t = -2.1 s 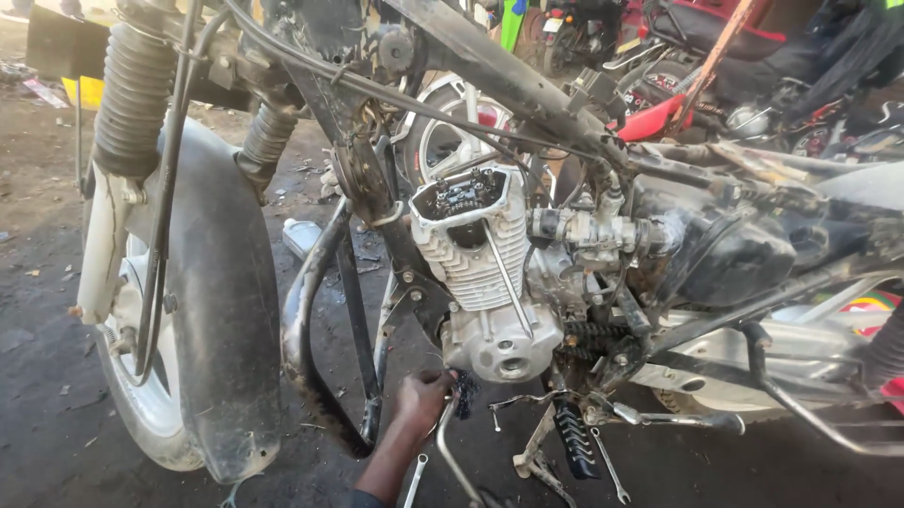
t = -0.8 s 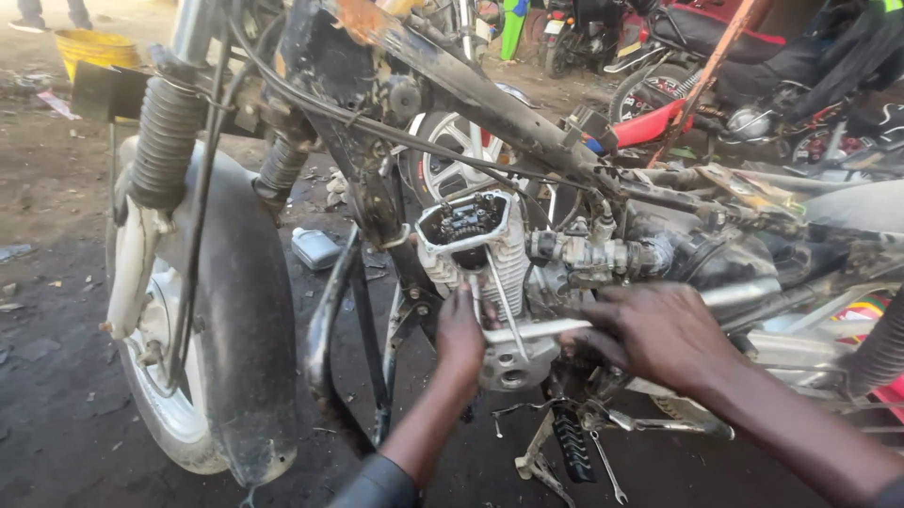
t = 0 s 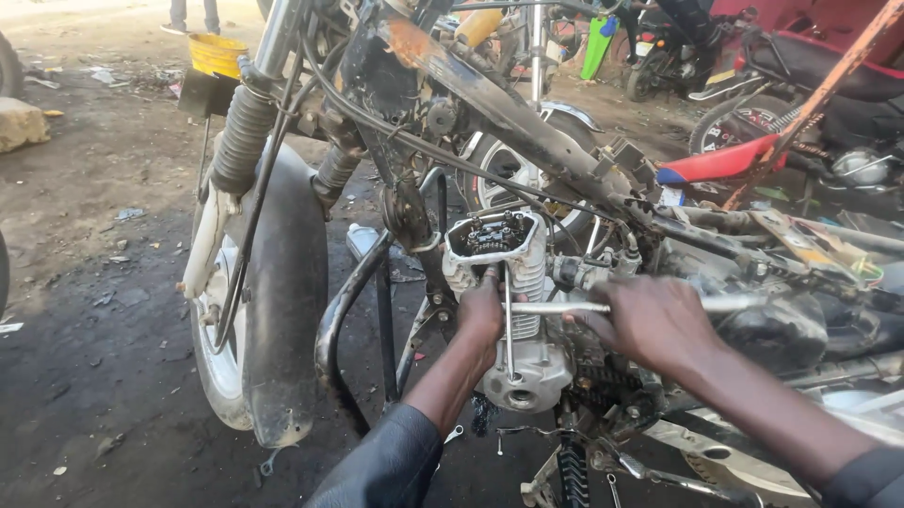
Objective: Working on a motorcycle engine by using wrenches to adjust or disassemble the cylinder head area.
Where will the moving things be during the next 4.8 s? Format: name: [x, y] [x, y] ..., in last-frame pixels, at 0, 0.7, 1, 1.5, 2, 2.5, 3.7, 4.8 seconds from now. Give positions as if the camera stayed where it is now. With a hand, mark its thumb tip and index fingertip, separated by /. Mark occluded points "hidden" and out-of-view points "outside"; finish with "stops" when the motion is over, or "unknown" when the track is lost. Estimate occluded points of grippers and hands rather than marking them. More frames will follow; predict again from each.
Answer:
long thick L-shaped socket wrench: [624, 306] [609, 333] [587, 359] [586, 358] [591, 361] [627, 290] [580, 364] [612, 340]
right hand: [578, 312]/[602, 314] [569, 332]/[605, 348] [557, 354]/[575, 349] [557, 352]/[568, 343] [564, 351]/[575, 339] [588, 303]/[597, 289] [545, 350]/[553, 347] [579, 340]/[576, 319]

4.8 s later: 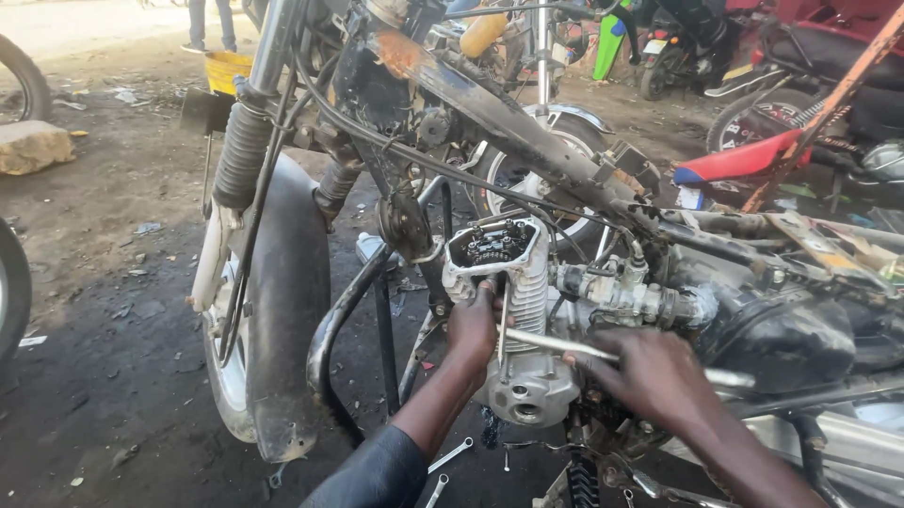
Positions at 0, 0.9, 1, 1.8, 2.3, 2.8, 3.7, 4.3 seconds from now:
long thick L-shaped socket wrench: [616, 358] [632, 311] [633, 308] [635, 312] [635, 323] [634, 311] [573, 454] [564, 423]
thin L-shaped wrench: [504, 322] [504, 323] [505, 325] [500, 322] [501, 320] [504, 316] [519, 336] [512, 347]
left hand: [486, 286]/[507, 306] [484, 291]/[504, 296] [484, 292]/[507, 291] [489, 283]/[515, 303] [489, 275]/[510, 302] [494, 278]/[510, 281] [549, 315]/[529, 316] [545, 302]/[526, 335]
right hand: [581, 358]/[578, 336] [596, 329]/[604, 311] [592, 325]/[612, 309] [606, 331]/[628, 312] [601, 341]/[618, 314] [608, 322]/[622, 306] [575, 471]/[581, 483] [543, 422]/[540, 434]

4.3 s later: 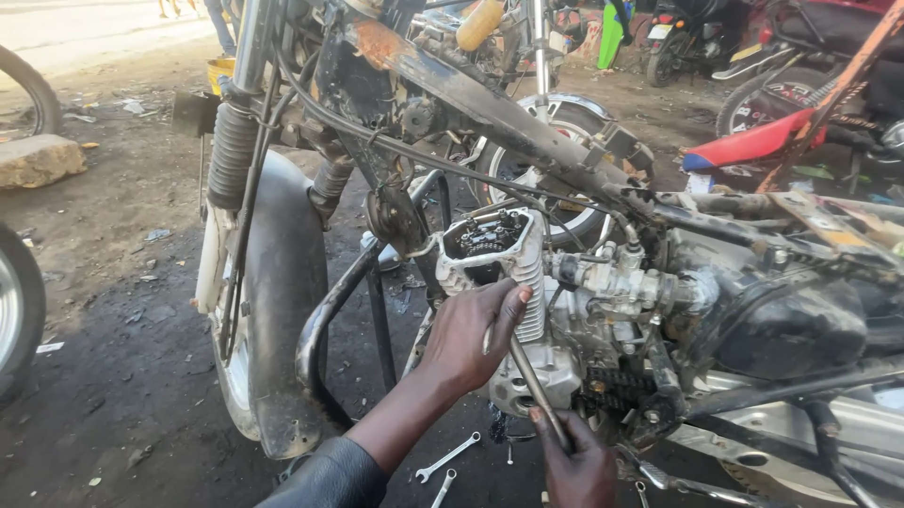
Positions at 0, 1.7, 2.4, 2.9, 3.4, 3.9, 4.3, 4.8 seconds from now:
long thick L-shaped socket wrench: [551, 416] [482, 482] [520, 486] outside hidden hidden hidden hidden
thin L-shaped wrench: [487, 339] [461, 305] [461, 305] [461, 305] [461, 305] [464, 320] [473, 319] hidden
left hand: [523, 292]/[507, 327] [436, 419]/[458, 447] unknown

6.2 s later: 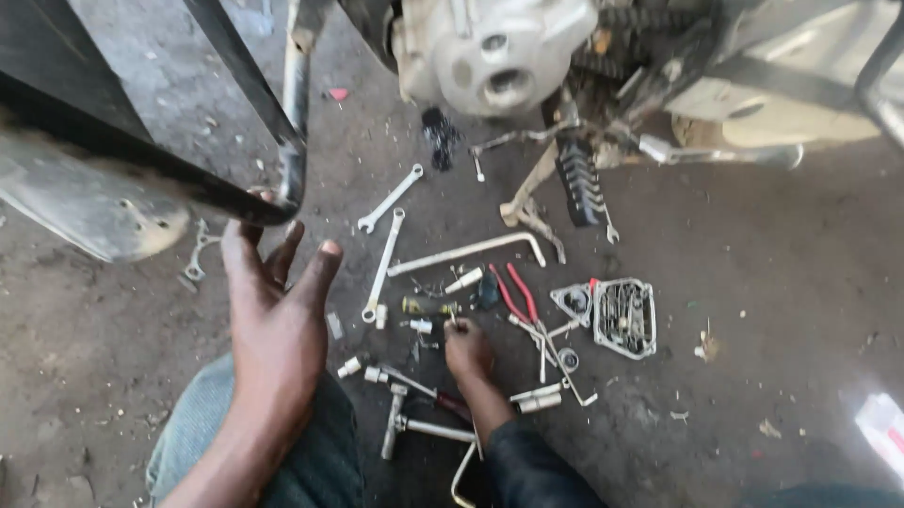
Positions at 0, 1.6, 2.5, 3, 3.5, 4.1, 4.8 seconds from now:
three-way Y socket wrench: [441, 326] hidden outside outside outside outside outside
left hand: [334, 248]/[273, 196] [472, 257]/[456, 239] outside outside outside outside outside
right hand: [449, 321]/[449, 327] [507, 274]/[508, 264] outside outside outside outside outside

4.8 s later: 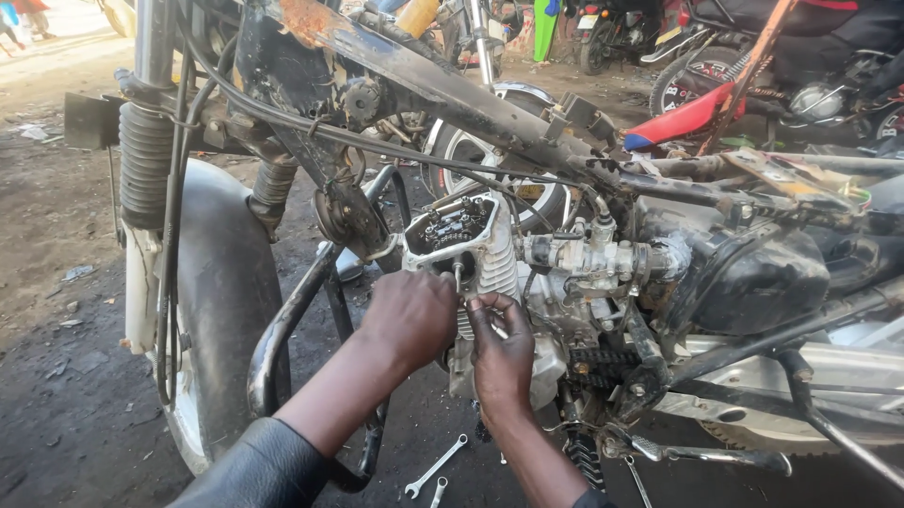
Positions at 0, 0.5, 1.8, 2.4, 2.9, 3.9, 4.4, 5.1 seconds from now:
three-way Y socket wrench: [460, 295] [468, 293] [458, 287] [450, 296] [448, 292] [447, 280] [446, 279] [470, 325]
left hand: [439, 285]/[433, 323] [443, 277]/[442, 312] [452, 290]/[445, 321] [394, 292]/[376, 284] [301, 330]/[292, 289] [305, 331]/[309, 305] [303, 332]/[307, 306] [313, 331]/[299, 296]
right hand: [475, 305]/[478, 301] [473, 312]/[475, 295] [471, 307]/[464, 291] [463, 310]/[466, 268] [433, 275]/[453, 307] [442, 267]/[442, 301] [441, 263]/[443, 303] [440, 326]/[449, 320]

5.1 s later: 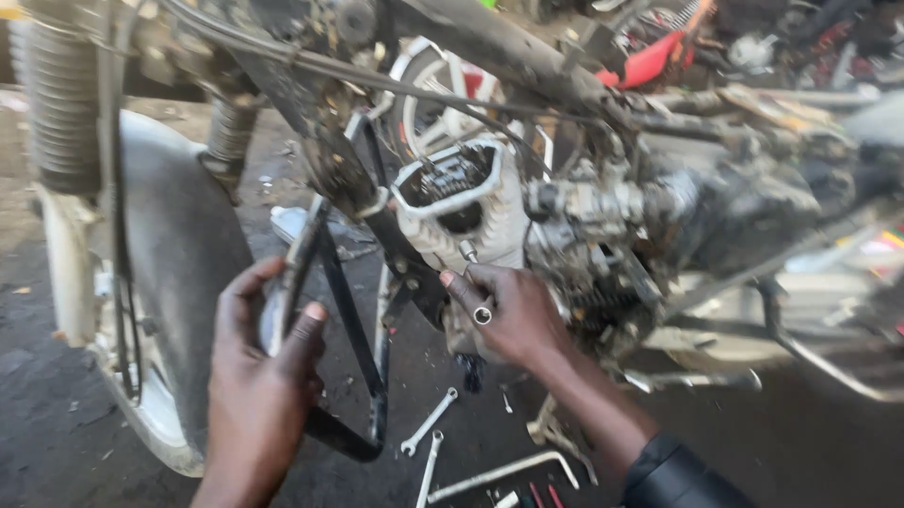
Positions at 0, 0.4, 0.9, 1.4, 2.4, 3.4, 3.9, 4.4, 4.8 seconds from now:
three-way Y socket wrench: [480, 289] [683, 392] [794, 399] [807, 364] [822, 325] hidden hidden hidden [821, 315]
stripped-down motorcycle with open engine: [537, 226] [537, 226] [537, 226] [495, 211] [516, 202] [536, 216] [540, 214] [539, 196] [532, 193]
left hand: [321, 313]/[293, 273] [321, 320]/[313, 330] [320, 318]/[301, 365] unknown
right hand: [450, 293]/[456, 286] [653, 384]/[643, 405] [782, 377]/[751, 384] [817, 363]/[817, 333] [784, 360]/[783, 318] [819, 372]/[801, 351] [817, 370]/[799, 360] [807, 352]/[793, 328] [773, 348]/[790, 309]

